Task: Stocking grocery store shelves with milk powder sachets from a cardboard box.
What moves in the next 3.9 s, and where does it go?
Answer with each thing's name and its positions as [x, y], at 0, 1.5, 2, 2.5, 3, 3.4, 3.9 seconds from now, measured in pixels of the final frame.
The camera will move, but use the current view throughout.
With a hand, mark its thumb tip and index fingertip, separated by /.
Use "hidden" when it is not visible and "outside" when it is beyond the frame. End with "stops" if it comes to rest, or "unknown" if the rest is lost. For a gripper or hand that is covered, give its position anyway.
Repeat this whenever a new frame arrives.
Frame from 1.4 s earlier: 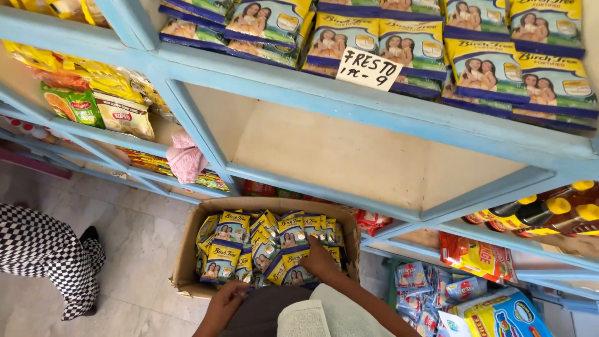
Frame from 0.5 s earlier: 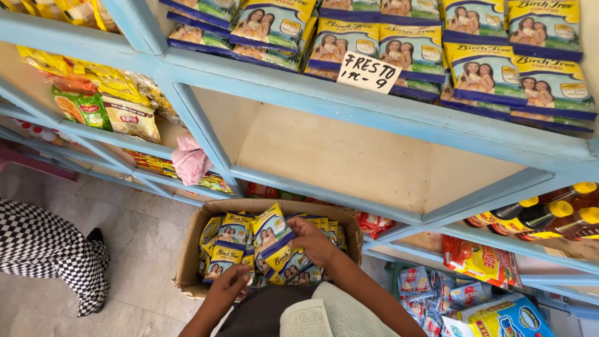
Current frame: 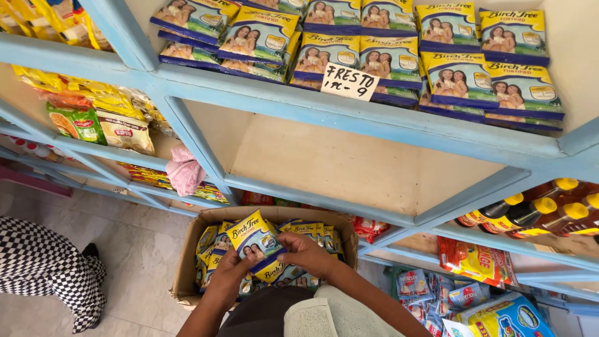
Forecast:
yellow Birch Tree twin sachet strip: [260, 253] [275, 241] [274, 227] [265, 204] [277, 49] outside outside
left hand: [255, 259]/[257, 249] [266, 247]/[267, 232] unknown
right hand: [280, 259]/[271, 245] [282, 243]/[276, 239] [287, 210]/[281, 208] [286, 177]/[280, 178] [325, 6]/[314, 0] outside outside

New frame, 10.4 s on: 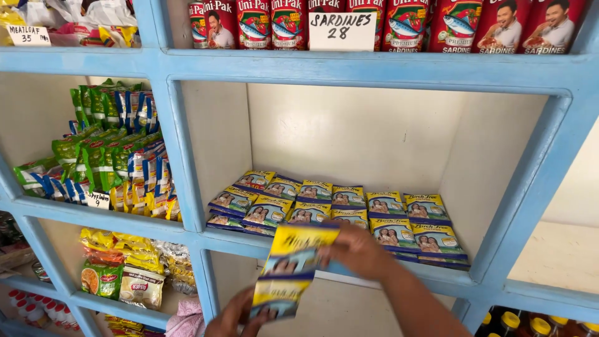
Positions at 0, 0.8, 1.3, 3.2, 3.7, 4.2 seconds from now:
yellow Birch Tree twin sachet strip: [288, 272] [363, 166] [368, 165] [350, 204] stops
left hand: [262, 335]/[255, 302] [339, 215]/[346, 194] [344, 205]/[356, 192] unknown
right hand: [323, 251]/[315, 248] [392, 134]/[384, 130] [388, 135]/[386, 139] [356, 221]/[345, 189] [366, 220]/[368, 201] outside

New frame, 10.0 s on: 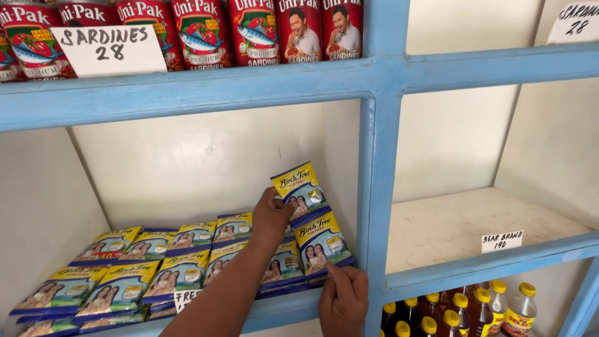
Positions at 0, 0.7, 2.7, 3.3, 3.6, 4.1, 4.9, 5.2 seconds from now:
yellow Birch Tree twin sachet strip: [311, 217] [316, 231] [307, 231] stops
left hand: [295, 204]/[286, 195] [297, 219]/[288, 196] outside outside outside outside outside outside
right hand: [332, 275]/[330, 263] [291, 287]/[303, 264] unknown

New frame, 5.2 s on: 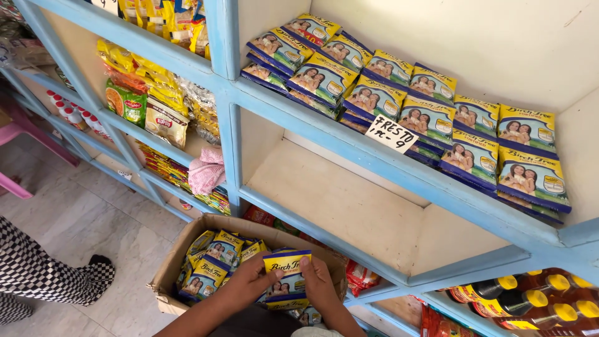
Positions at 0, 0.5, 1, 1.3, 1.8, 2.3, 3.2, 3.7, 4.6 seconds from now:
yellow Birch Tree twin sachet strip: [287, 279] [290, 279] [319, 265] [307, 263] [309, 260] [325, 248] [556, 129] [517, 106] [484, 139]
left hand: [281, 274]/[281, 268] [286, 272]/[288, 267] [296, 281]/[301, 272] [289, 279]/[294, 270] [284, 285]/[293, 267] [284, 279]/[291, 259] [460, 183]/[470, 135] [463, 165]/[479, 152] [446, 216]/[466, 192]
right hand: [302, 259]/[291, 263] [308, 249]/[297, 257] [365, 231]/[345, 229] [331, 248]/[323, 241] [338, 245]/[334, 233] [364, 247]/[362, 244] outside [542, 63]/[535, 66] [453, 119]/[454, 107]

